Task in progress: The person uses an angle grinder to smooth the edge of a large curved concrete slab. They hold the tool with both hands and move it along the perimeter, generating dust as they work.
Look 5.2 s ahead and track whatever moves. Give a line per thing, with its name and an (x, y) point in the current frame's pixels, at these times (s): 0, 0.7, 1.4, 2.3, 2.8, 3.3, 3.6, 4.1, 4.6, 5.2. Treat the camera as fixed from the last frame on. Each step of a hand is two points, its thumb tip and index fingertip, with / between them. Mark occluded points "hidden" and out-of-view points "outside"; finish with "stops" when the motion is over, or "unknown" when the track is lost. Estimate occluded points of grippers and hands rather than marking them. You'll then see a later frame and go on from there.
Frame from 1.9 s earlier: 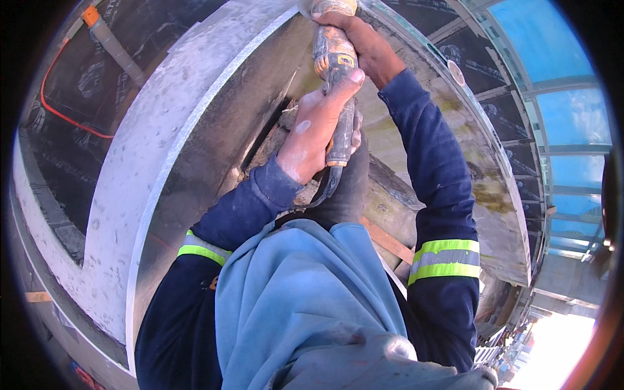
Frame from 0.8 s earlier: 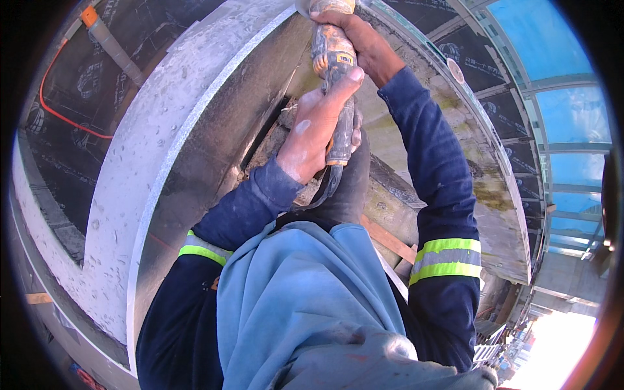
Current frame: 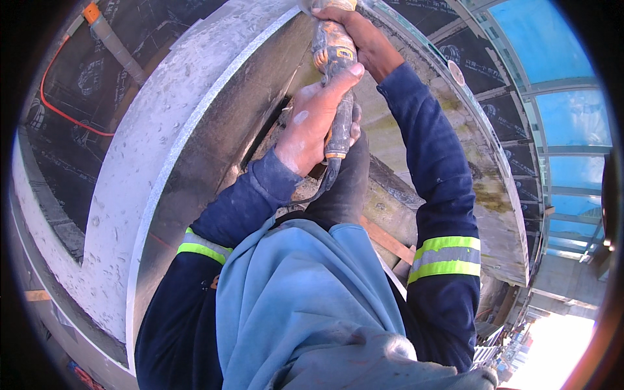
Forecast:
dusty orange and black angle grinder: (337, 63) (339, 71) (335, 61) (334, 65) (332, 67) (332, 65) (332, 71) (331, 74) (330, 75) (327, 68)
left hand: (357, 68)/(355, 97) (357, 74)/(358, 103) (354, 67)/(355, 94) (352, 69)/(353, 96) (355, 73)/(350, 95) (353, 71)/(350, 96) (351, 77)/(349, 104) (349, 78)/(348, 106) (351, 81)/(347, 102) (344, 74)/(347, 100)

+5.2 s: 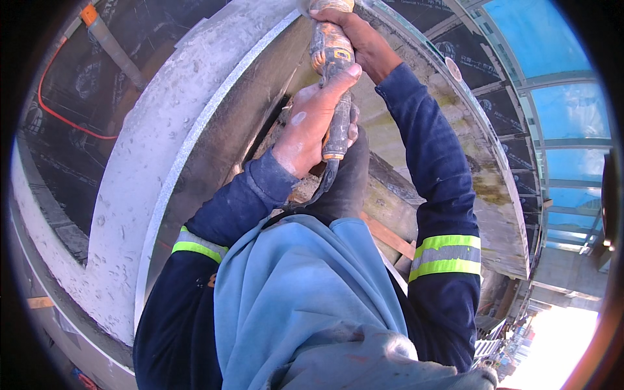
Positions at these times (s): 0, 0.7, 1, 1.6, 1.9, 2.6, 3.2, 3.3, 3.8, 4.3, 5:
dusty orange and black angle grinder: (334, 64) (336, 72) (334, 67) (335, 68) (335, 69) (333, 74) (334, 78) (334, 73) (332, 71) (330, 72) (331, 82)
left hand: (354, 70)/(355, 95) (357, 76)/(355, 101) (353, 68)/(355, 95) (355, 72)/(355, 100) (354, 73)/(354, 97) (354, 77)/(353, 103) (359, 84)/(352, 104) (357, 79)/(353, 101) (354, 79)/(352, 101) (352, 80)/(351, 103) (351, 88)/(350, 109)

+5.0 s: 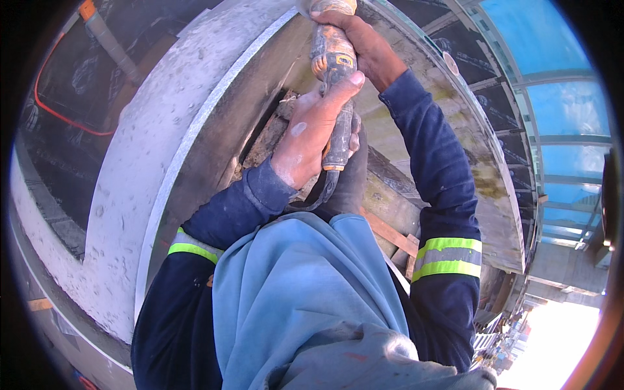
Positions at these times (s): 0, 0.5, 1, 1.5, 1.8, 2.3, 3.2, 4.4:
dusty orange and black angle grinder: (336, 71) (336, 69) (334, 68) (331, 64) (332, 67) (328, 69) (346, 72) (381, 39)
left hand: (359, 75)/(355, 97) (360, 75)/(355, 96) (359, 74)/(354, 94) (355, 71)/(352, 93) (353, 73)/(352, 97) (352, 77)/(349, 97) (371, 82)/(366, 100) (407, 42)/(403, 57)
right hand: (314, 15)/(316, 22) (313, 15)/(315, 22) (313, 14)/(316, 20) (311, 14)/(314, 20) (310, 13)/(312, 21) (304, 19)/(305, 24) (321, 21)/(321, 28) outside/(354, 8)

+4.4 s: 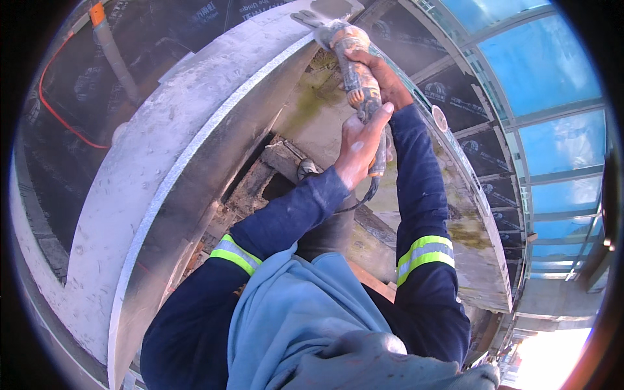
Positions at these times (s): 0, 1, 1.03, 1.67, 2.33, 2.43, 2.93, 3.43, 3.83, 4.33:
dusty orange and black angle grinder: (365, 98) (365, 84) (367, 81) (367, 84) (369, 76) (371, 74) (354, 105) (366, 92) (358, 97) (367, 85)
left hand: (390, 105)/(385, 121) (389, 89)/(385, 105) (389, 85)/(386, 101) (391, 86)/(387, 102) (394, 78)/(386, 94) (395, 76)/(390, 93) (379, 111)/(374, 127) (390, 95)/(384, 111) (382, 101)/(376, 116) (390, 90)/(384, 106)
right hand: (347, 51)/(342, 59) (345, 40)/(339, 48) (347, 36)/(341, 45) (348, 39)/(343, 48) (350, 34)/(346, 44) (354, 33)/(349, 41) (331, 52)/(326, 61) (346, 46)/(341, 53) (338, 48)/(333, 55) (350, 42)/(346, 50)

